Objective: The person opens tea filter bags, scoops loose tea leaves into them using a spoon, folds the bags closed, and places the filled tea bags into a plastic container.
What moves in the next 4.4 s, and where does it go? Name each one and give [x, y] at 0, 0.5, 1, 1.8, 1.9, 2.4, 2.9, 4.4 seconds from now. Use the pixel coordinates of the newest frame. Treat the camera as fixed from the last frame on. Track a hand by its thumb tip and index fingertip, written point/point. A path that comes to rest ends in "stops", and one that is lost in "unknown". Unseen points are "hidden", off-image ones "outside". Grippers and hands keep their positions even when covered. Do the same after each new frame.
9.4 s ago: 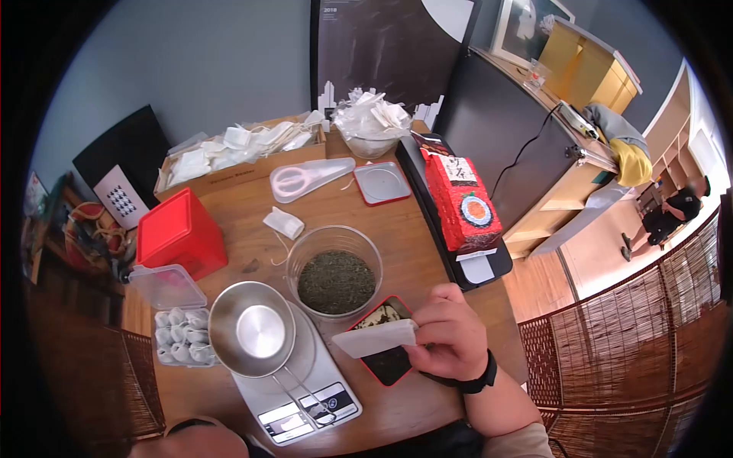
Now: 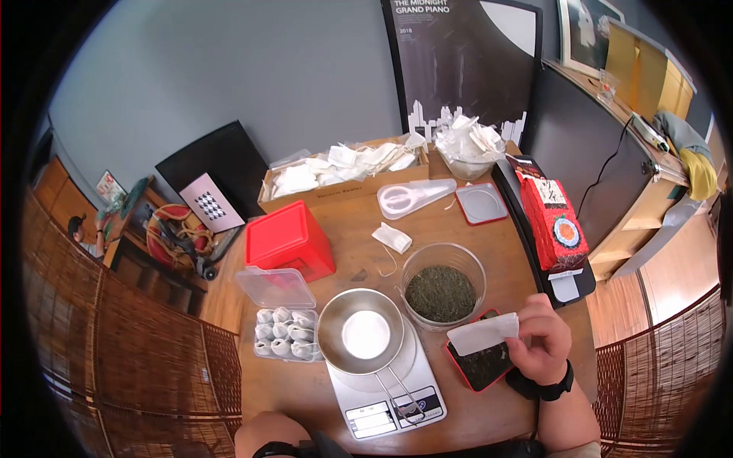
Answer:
white tea filter bag: hidden [492, 329] [494, 331] [484, 340] [490, 339] [480, 342] [472, 344] [357, 329]

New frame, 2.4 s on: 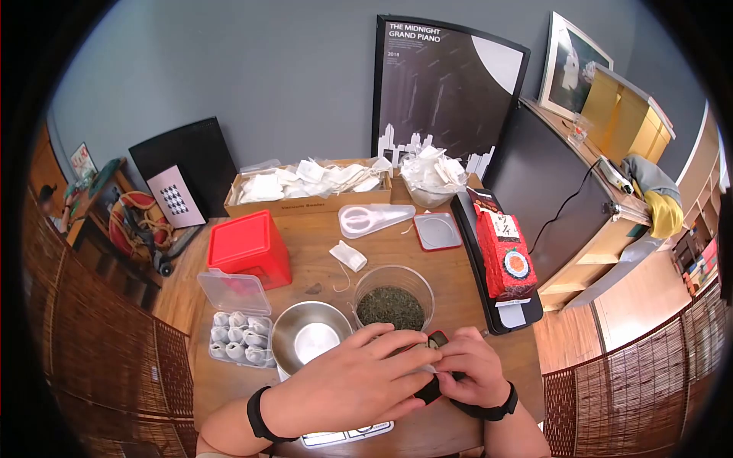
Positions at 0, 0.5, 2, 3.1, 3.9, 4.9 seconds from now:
white tea filter bag: [427, 359] [419, 361] [309, 340] stops
left hand: [419, 406]/[425, 379] [408, 397]/[412, 370] [287, 391]/[286, 362] outside [323, 455]/outside [321, 454]/outside
right hand: [433, 372]/[436, 365] [444, 362]/[448, 355] [473, 367]/[493, 375] [541, 425]/[543, 428] [482, 408]/[495, 386] [481, 410]/[493, 390]

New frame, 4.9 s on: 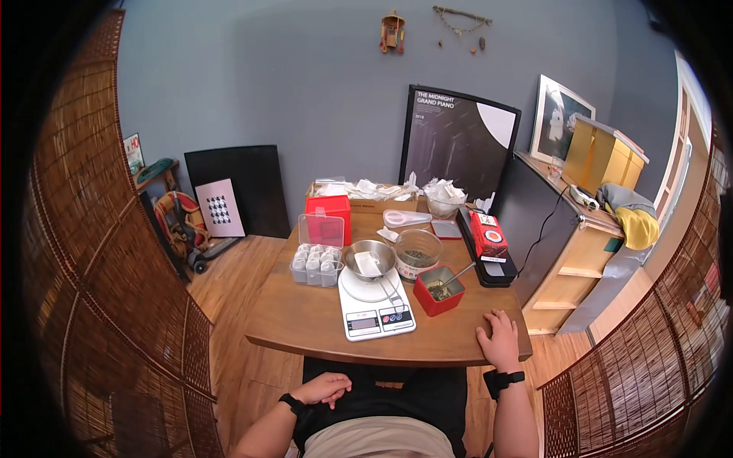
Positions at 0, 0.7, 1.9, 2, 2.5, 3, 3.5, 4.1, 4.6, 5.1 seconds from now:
left hand: [350, 382]/[348, 392] [348, 382]/[347, 391] [410, 368]/[413, 315] [428, 377]/[435, 311] [448, 371]/[451, 294] [445, 368]/[437, 287] [416, 384]/[437, 334] [402, 397]/[430, 380] [412, 396]/[442, 379] [416, 389]/[453, 355]
right hand: [479, 331]/[487, 317] [480, 331]/[487, 318] [411, 349]/[403, 327] [398, 350]/[389, 326] [389, 355]/[374, 342] [387, 348]/[374, 336] [392, 403]/[369, 393] [362, 394]/[350, 374] [359, 392]/[353, 375] [375, 398]/[348, 356]

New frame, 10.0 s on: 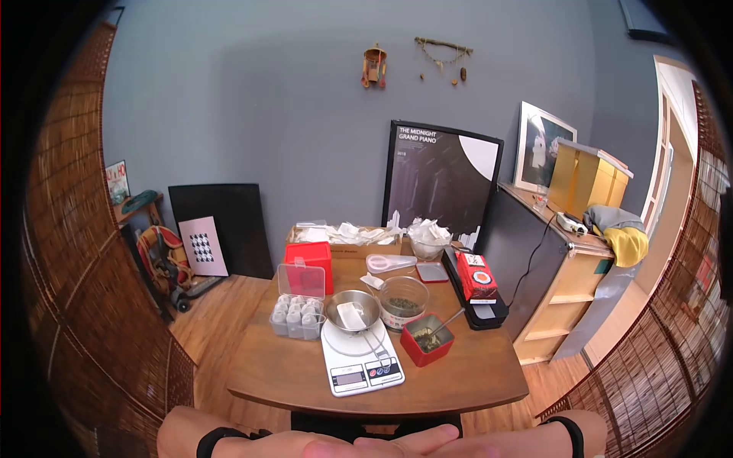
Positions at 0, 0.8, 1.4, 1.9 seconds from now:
left hand: [400, 440]/[335, 433] [424, 372]/[407, 342] [392, 431]/[427, 394] [366, 332]/[361, 329]
right hand: outside outside [391, 437]/[351, 404] [460, 299]/[458, 295]

